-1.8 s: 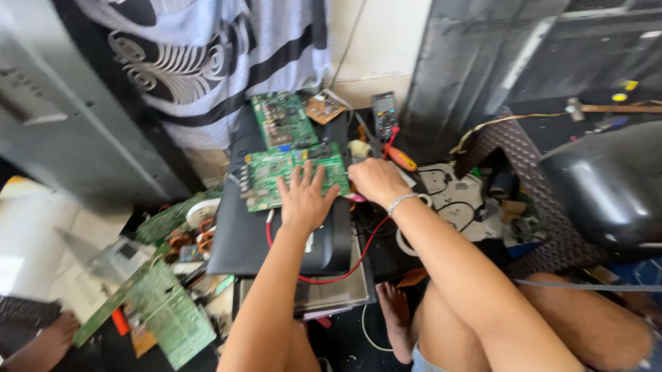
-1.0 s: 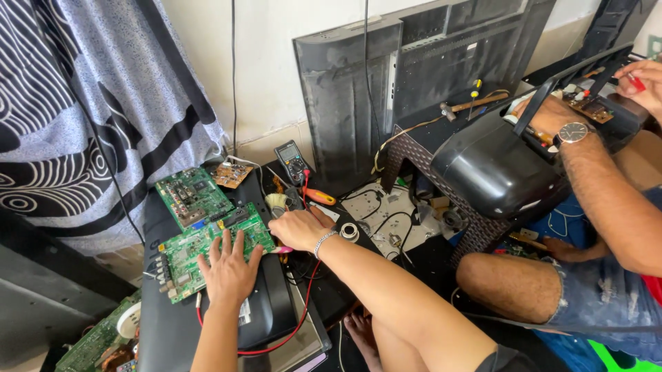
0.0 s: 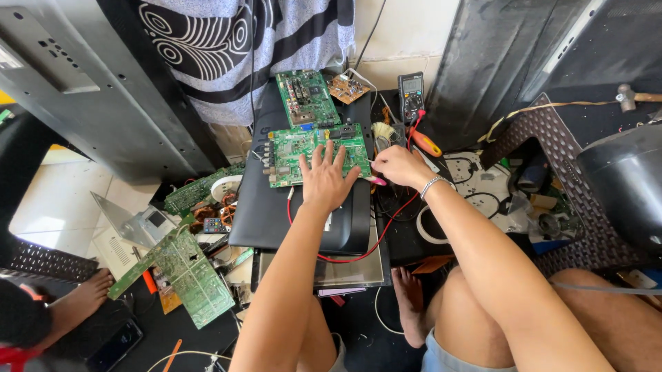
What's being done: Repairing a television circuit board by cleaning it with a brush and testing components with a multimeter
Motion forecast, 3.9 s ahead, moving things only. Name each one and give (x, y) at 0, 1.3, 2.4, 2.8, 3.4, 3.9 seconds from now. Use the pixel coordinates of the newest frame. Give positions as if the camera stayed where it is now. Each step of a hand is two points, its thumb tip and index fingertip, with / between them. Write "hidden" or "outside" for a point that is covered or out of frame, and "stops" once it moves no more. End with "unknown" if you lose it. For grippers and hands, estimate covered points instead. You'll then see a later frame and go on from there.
left hand: (361, 167)/(343, 149) (361, 167)/(344, 148) (363, 167)/(339, 144) (366, 171)/(336, 141) (368, 175)/(337, 139) (362, 184)/(346, 133)
right hand: (377, 164)/(376, 172) (379, 163)/(380, 171) (373, 156)/(372, 156) (370, 154)/(376, 158) (369, 152)/(376, 157) (373, 161)/(371, 161)

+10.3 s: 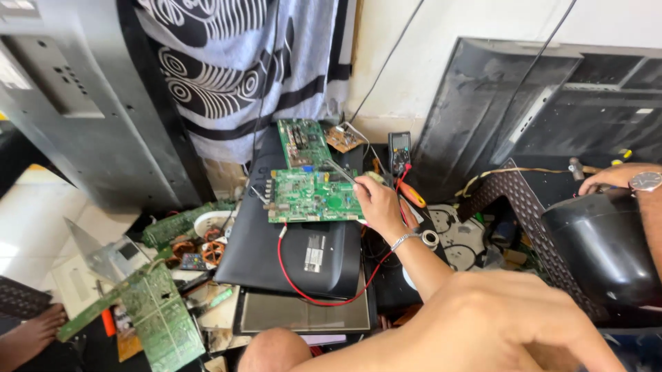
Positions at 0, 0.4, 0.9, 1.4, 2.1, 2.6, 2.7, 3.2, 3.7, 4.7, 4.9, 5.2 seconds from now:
slim silver metal tool: (343, 174) (339, 204) (337, 201) (335, 198) (341, 190) (333, 192) (328, 191) (325, 190) (323, 190) (328, 190) (328, 188) (334, 188)
left hand: outside/(607, 368) (510, 370)/(502, 321) outside/(535, 356) (315, 188)/(302, 170) (328, 212)/(286, 184) stops
right hand: (356, 189)/(356, 185) (350, 207)/(350, 206) (348, 204)/(341, 198) (339, 201)/(338, 200) (335, 190)/(330, 188) (328, 193)/(321, 188) (324, 191)/(316, 185) (316, 188)/(307, 185) (316, 192)/(308, 188) (320, 188)/(312, 182) (322, 186)/(312, 181) (326, 186)/(318, 180)

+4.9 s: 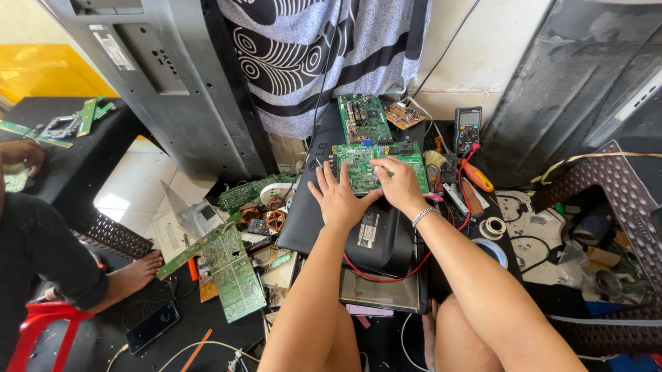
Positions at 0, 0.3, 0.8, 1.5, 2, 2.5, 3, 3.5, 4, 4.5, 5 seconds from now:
grey multimeter probe with black lead: (455, 200) (455, 200) (455, 200) (455, 200) (455, 200) (455, 200) (455, 200) (455, 200) (455, 200) (462, 182) (469, 162)
left hand: (383, 191)/(344, 165) (383, 191)/(343, 165) (382, 194)/(344, 167) (383, 195)/(346, 165) (383, 189)/(378, 168) (384, 191)/(379, 169) (383, 190)/(378, 168) (384, 188)/(378, 167) (390, 194)/(379, 167) (352, 216)/(334, 212) (348, 213)/(326, 210)
right hand: (378, 168)/(368, 162) (382, 168)/(373, 161) (377, 172)/(369, 166) (382, 184)/(379, 172) unknown

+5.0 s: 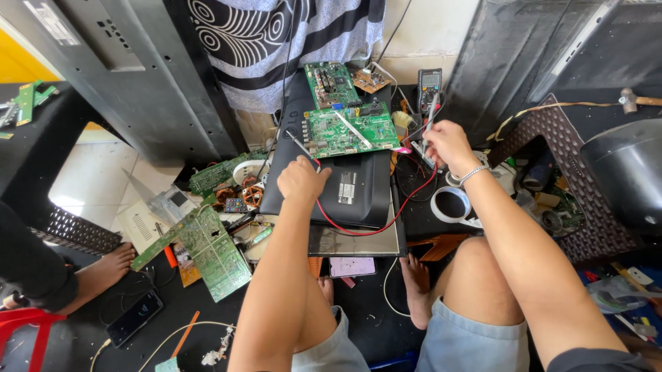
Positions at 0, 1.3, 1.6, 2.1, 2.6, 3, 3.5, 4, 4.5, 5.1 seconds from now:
multimeter probe with red lead: (303, 149) (379, 151) (283, 121) (341, 150) (346, 155) (348, 154) stops
grey multimeter probe with black lead: (431, 114) (398, 145) (443, 104) (411, 131) (396, 133) (397, 134) (396, 136) (396, 146) (393, 146) (389, 147)
left hand: (326, 170)/(304, 171) (379, 152)/(390, 127) (304, 116)/(316, 124) (352, 145)/(349, 137) (359, 153)/(353, 149) stops
right hand: (424, 137)/(426, 134) (373, 151)/(370, 138) (424, 108)/(412, 99) (385, 131)/(382, 128) (373, 140)/(372, 134) (375, 139)/(372, 135) (375, 141)/(372, 139) (373, 147)/(375, 144) (373, 145)/(376, 145) (371, 142)/(373, 143)

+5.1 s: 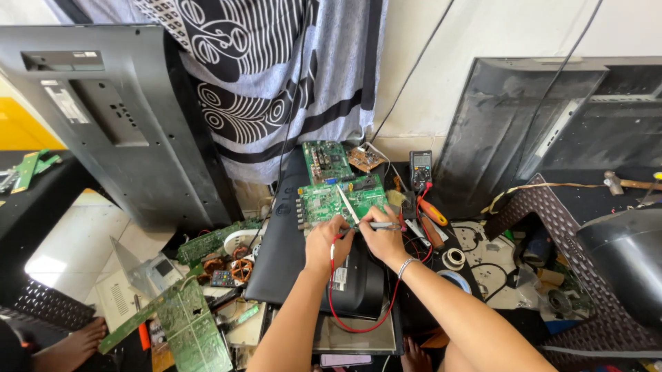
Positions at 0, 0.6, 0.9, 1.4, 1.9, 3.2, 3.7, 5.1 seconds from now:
large green TV circuit board: (343, 202) (336, 195) stops
multimeter probe with red lead: (342, 234) (337, 224) (338, 223) (335, 221) (335, 220) (327, 218) stops
grey multimeter probe with black lead: (380, 225) (374, 217) (376, 214) stops
left hand: (352, 232)/(344, 228) (345, 224)/(339, 220) (346, 222)/(339, 219) (344, 220)/(338, 217) (345, 219)/(339, 216) (341, 216)/(334, 215) stops

